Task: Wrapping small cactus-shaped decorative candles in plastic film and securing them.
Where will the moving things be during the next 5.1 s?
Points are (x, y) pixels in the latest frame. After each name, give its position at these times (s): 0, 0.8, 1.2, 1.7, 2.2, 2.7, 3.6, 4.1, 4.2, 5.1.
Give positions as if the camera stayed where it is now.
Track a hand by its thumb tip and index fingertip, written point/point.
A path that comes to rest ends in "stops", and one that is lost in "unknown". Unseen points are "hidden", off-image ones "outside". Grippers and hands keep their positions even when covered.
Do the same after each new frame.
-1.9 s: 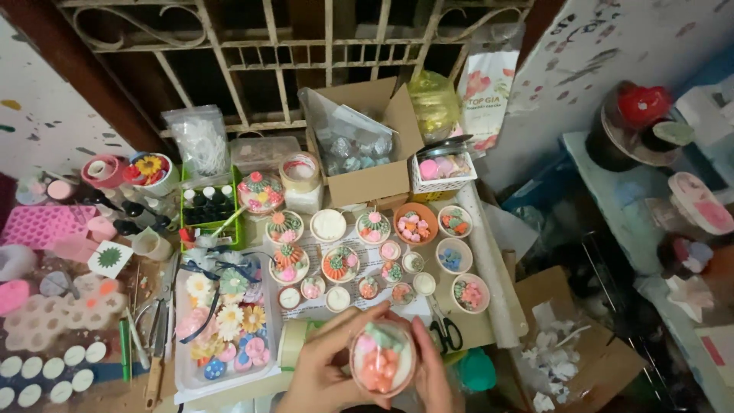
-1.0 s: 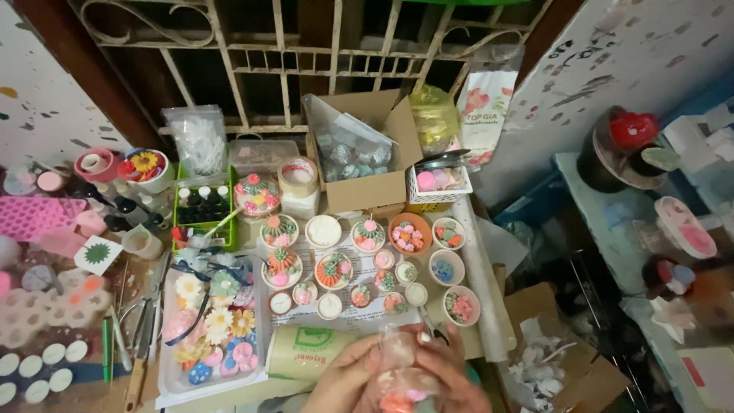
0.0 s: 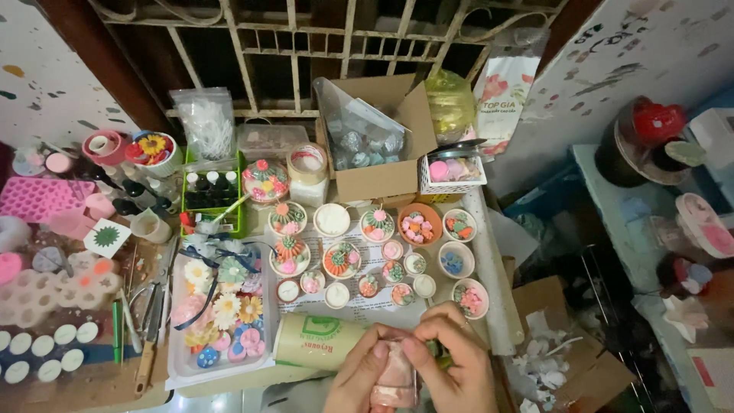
small pink, orange and green succulent candle: (393, 376) (373, 369) (377, 371) (381, 375) (383, 382) (387, 398) (372, 385) (379, 389) (379, 391) (389, 343)
left hand: (379, 341)/(405, 341) (364, 327)/(392, 342) (371, 331)/(389, 331) (371, 334)/(395, 343) (375, 343)/(389, 348) (392, 357)/(413, 353) (368, 343)/(396, 345) (382, 355)/(402, 354) (385, 358)/(401, 355) (372, 322)/(395, 321)
right hand: (406, 344)/(418, 344) (429, 343)/(428, 330) (404, 410)/(413, 389) (426, 384)/(440, 382) (424, 346)/(434, 348) (394, 361)/(402, 349) (407, 393)/(411, 383) (414, 374)/(428, 377) (413, 369)/(426, 372) (397, 383)/(396, 313)

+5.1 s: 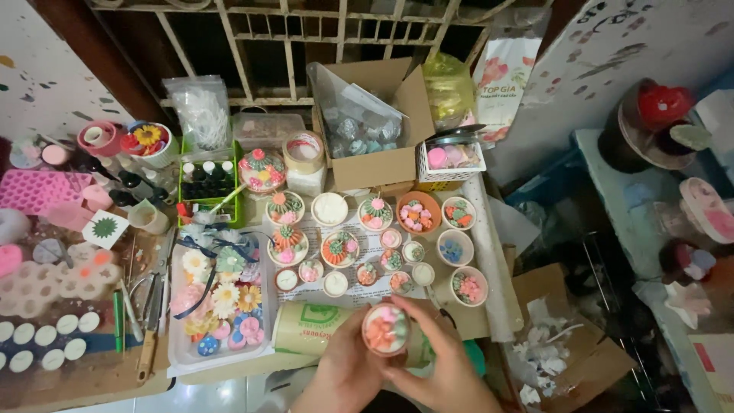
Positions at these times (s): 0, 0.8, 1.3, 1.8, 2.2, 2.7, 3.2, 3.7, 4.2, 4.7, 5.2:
small pink, orange and green succulent candle: (385, 329) (420, 321) (407, 338) (378, 242) (368, 247) stops
roll of plastic film with green print: (323, 329) (323, 329) (323, 329) (323, 329) (323, 329) (323, 329) (349, 330) (353, 332) (353, 341) stops
left hand: (367, 309)/(391, 308) (387, 326)/(408, 309) (383, 335)/(402, 332) (303, 330)/(327, 322) (241, 375)/(259, 362) (243, 369)/(254, 357) (281, 334)/(271, 318) (289, 334)/(274, 309) (370, 320)/(365, 316) stops
right hand: (391, 369)/(391, 299) (411, 360)/(414, 283) (412, 357)/(403, 308) (374, 256)/(376, 227) (370, 260)/(364, 235) (372, 258)/(361, 237) (424, 326)/(429, 333) (367, 314)/(366, 309) (372, 318)/(373, 313) (380, 320)/(381, 317) (388, 320)/(388, 317)

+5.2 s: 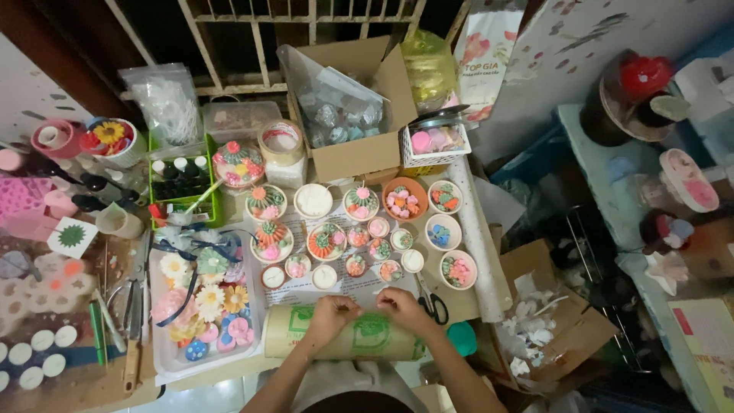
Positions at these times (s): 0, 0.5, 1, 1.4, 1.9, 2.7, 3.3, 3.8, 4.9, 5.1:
roll of plastic film with green print: (346, 333) (346, 333) (346, 333) (344, 328) (347, 316) (350, 316) (352, 318) (353, 315) (342, 323) (342, 323)
left hand: (360, 312)/(358, 312) (358, 315)/(359, 314) (358, 311)/(357, 312) (358, 309)/(357, 308) (353, 299)/(353, 299) (341, 338)/(353, 286) (338, 344)/(352, 284) (365, 345)/(377, 291) (402, 369)/(402, 366) (397, 372)/(402, 368)
right hand: (380, 308)/(380, 305) (384, 311)/(385, 308) (389, 305)/(390, 302) (397, 310)/(398, 308) (412, 306)/(411, 299) (416, 310)/(415, 304) (419, 321)/(421, 318) (416, 327)/(417, 323) (371, 258)/(385, 235) (368, 257)/(381, 234)

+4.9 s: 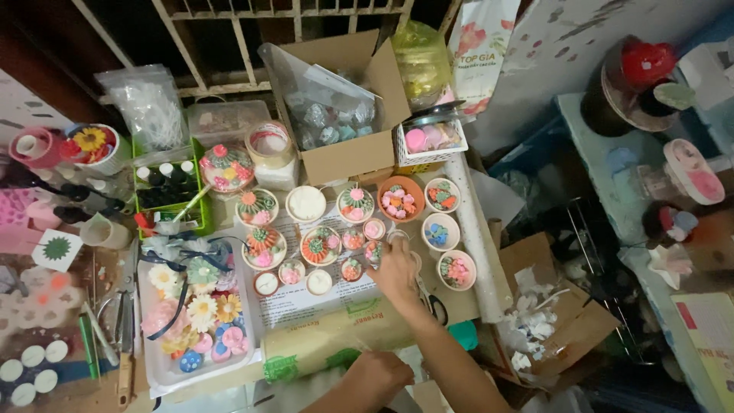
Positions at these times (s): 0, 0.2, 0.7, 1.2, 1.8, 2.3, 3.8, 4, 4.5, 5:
small green and coral succulent candle: (374, 252) (372, 251) (413, 293) (449, 344) (414, 276) (385, 305) (382, 316) (381, 318) (386, 317) (390, 320)
right hand: (369, 269)/(384, 245) (366, 267)/(379, 243) (399, 310)/(421, 274) (455, 355)/(459, 298) (412, 285)/(399, 275) (392, 314)/(380, 279) (374, 329)/(377, 299) (374, 330)/(378, 301) (376, 331)/(381, 299) (379, 332)/(384, 302)

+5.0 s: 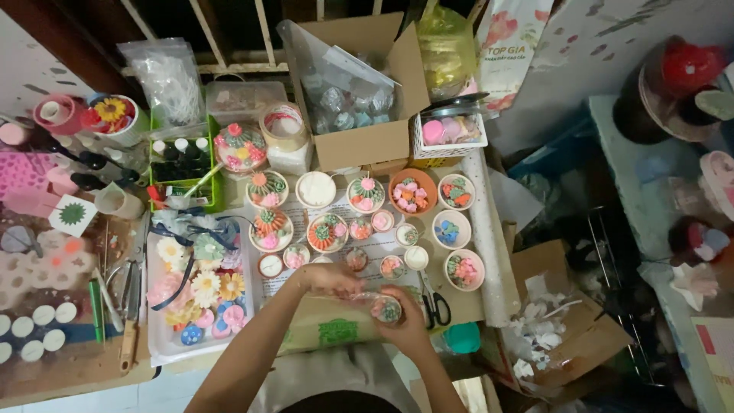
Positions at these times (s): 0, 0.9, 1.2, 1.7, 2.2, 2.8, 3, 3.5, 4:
small green and coral succulent candle: (387, 310) (386, 312) (385, 312) (382, 313) (381, 309) (386, 301) (385, 295) (384, 288) (387, 285)
black-handled scissors: (434, 303) (434, 303) (434, 303) (434, 303) (434, 303) (434, 303) (434, 303) (428, 306) (446, 358)
left hand: (363, 285)/(354, 296) (347, 260)/(351, 261) (377, 271)/(375, 273) (382, 290)/(387, 288) (365, 288)/(371, 285) (379, 325)/(394, 288) (387, 322)/(397, 290) (385, 312)/(396, 287) (385, 310)/(394, 287)
right hand: (375, 320)/(382, 291) (375, 325)/(383, 296) (376, 325)/(381, 297) (370, 324)/(380, 296) (370, 318)/(379, 292) (372, 312)/(392, 278) (374, 312)/(403, 274) (430, 320)/(441, 315) (460, 388)/(476, 356)

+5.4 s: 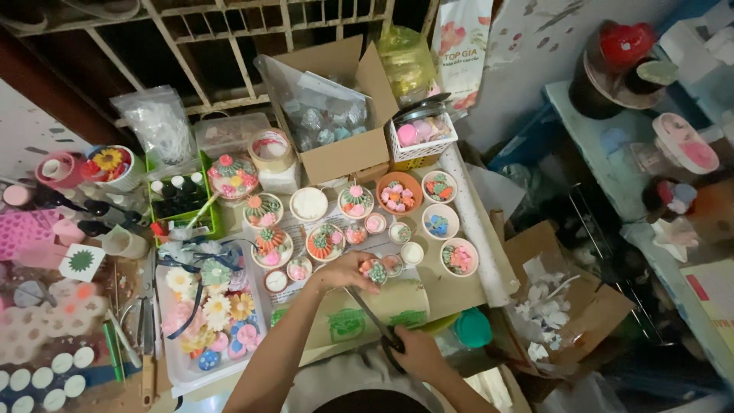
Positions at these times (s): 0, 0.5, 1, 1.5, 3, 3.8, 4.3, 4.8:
small green and coral succulent candle: (374, 271) (359, 237) (363, 248) (354, 251) (358, 298) (341, 312) (351, 314) (331, 290)
black-handled scissors: (382, 328) (445, 324) hidden hidden hidden (442, 305) stops
left hand: (376, 292)/(371, 275) (367, 241)/(370, 240) (359, 246)/(380, 258) (356, 255)/(371, 250) (317, 294)/(374, 290) (293, 335)/(363, 288) (305, 337)/(364, 282) (371, 333)/(363, 287)
right hand: (387, 349)/(398, 340) (437, 330)/(451, 328) (419, 281)/(417, 276) (383, 288)/(389, 295) (391, 323)/(418, 316) (375, 347)/(401, 346) (389, 339)/(408, 333) (386, 327)/(397, 319)

